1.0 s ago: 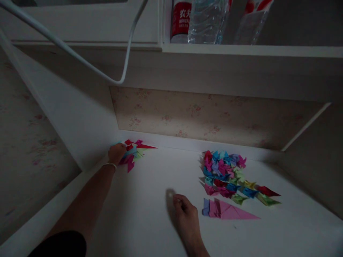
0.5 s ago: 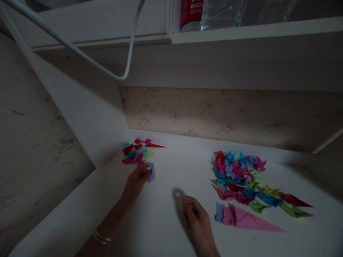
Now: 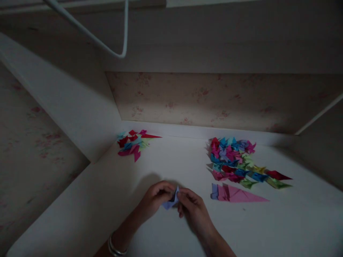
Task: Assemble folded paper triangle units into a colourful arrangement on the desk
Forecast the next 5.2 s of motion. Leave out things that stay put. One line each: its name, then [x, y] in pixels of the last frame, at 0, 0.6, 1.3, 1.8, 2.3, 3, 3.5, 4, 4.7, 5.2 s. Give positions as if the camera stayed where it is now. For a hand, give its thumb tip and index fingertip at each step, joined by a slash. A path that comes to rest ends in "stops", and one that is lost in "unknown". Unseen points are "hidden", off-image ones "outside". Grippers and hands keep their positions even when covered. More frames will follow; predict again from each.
lavender paper boat: [172, 200] [180, 188] [177, 185] [178, 184] [179, 182] [178, 185] [178, 172] [273, 195] [262, 188] [261, 188]
left hand: [171, 195]/[173, 194] [173, 187]/[173, 188] [171, 185]/[171, 189] [171, 185]/[170, 189] [169, 184]/[169, 184] [167, 185]/[170, 185] [173, 177]/[172, 175] [262, 190]/[267, 190] [255, 183]/[258, 180] [243, 185]/[247, 186]
right hand: [179, 194]/[174, 193] [188, 188]/[186, 186] [185, 190]/[183, 187] [184, 188]/[183, 188] [188, 187]/[185, 185] [187, 187]/[185, 186] [190, 184]/[188, 181] [187, 183]/[183, 183] [187, 185]/[184, 183] [192, 188]/[188, 186]

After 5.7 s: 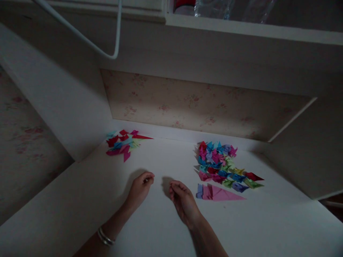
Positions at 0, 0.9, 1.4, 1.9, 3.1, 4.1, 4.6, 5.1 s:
long red paper triangle: [141, 137] [139, 137] [142, 138] [147, 152] [163, 178] [177, 200] [182, 197] [229, 191]
left hand: [153, 178]/[156, 178] [152, 181]/[157, 183] [153, 180]/[158, 182] [153, 174]/[156, 176] [161, 179]/[157, 189] [170, 193]/[161, 205] [173, 204]/[170, 214] [173, 203]/[170, 213]
right hand: [173, 185]/[172, 184] [146, 142]/[147, 139] [150, 148]/[151, 145] [163, 158]/[158, 154] [177, 184]/[173, 184] [193, 215]/[189, 216] [207, 197]/[202, 201] [251, 194]/[250, 197]

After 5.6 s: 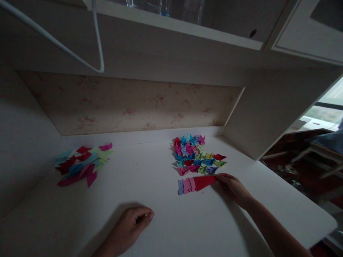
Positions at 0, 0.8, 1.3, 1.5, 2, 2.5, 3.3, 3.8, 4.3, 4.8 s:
blue paper boat: [76, 168] [76, 168] [76, 168] [76, 168] [76, 168] [75, 170] [113, 178] [162, 201] [162, 200] [164, 174]
left hand: [153, 214]/[150, 226] [153, 214]/[151, 226] [149, 215]/[142, 228] [149, 211]/[143, 225] [98, 176]/[100, 181] [75, 178]/[76, 183] [103, 191]/[108, 185] [153, 214]/[156, 199] [156, 203]/[157, 205] [161, 179]/[160, 179]
right hand: [216, 175]/[217, 177] [200, 192]/[199, 193] [139, 192]/[138, 196] [142, 191]/[141, 196] [141, 193]/[140, 197] [141, 193]/[140, 197] [143, 195]/[142, 191] [168, 207]/[163, 198] [169, 197]/[168, 202] [175, 187]/[169, 189]

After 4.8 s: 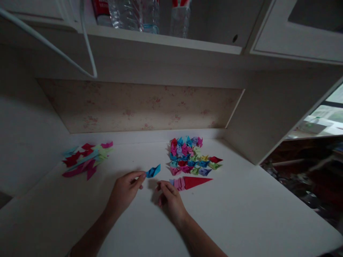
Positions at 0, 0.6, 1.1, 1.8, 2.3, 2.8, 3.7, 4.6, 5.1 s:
blue paper boat: [153, 171] [223, 177] [217, 174] stops
magenta paper boat: [107, 145] [107, 145] [107, 145] [107, 145] [107, 145] [107, 145] [107, 146] [158, 158] [235, 166]
left hand: [147, 175]/[149, 176] [215, 174]/[215, 175] [213, 170]/[211, 171] [210, 168]/[209, 173] [128, 189]/[121, 199] [121, 199]/[111, 207] [122, 202]/[114, 210] [127, 194]/[117, 206] [128, 194]/[121, 206]
right hand: [161, 184]/[157, 186] [154, 191]/[152, 195] [153, 191]/[152, 197] [155, 200]/[154, 200] [155, 191]/[153, 198] [148, 195]/[148, 202] [106, 149]/[105, 146] [160, 162]/[160, 161] [238, 168]/[238, 168]

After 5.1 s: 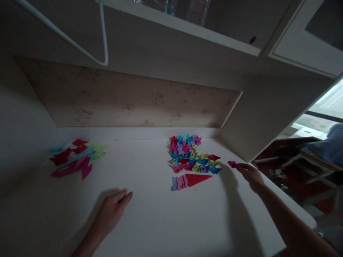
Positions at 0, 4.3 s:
left hand: [131, 194]/[124, 207] [179, 178]/[175, 189]
right hand: [236, 166]/[234, 166] [146, 206]/[141, 196]

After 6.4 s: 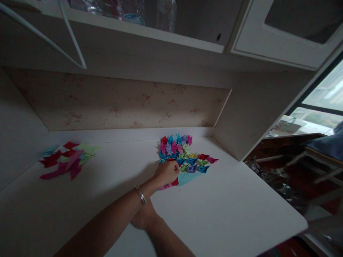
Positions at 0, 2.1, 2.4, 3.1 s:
long pink paper triangle: [72, 160] [55, 164] [63, 160] [167, 178]
right hand: [126, 206]/[122, 210] [65, 181]/[68, 182] [80, 168]/[79, 169] [179, 189]/[177, 188]

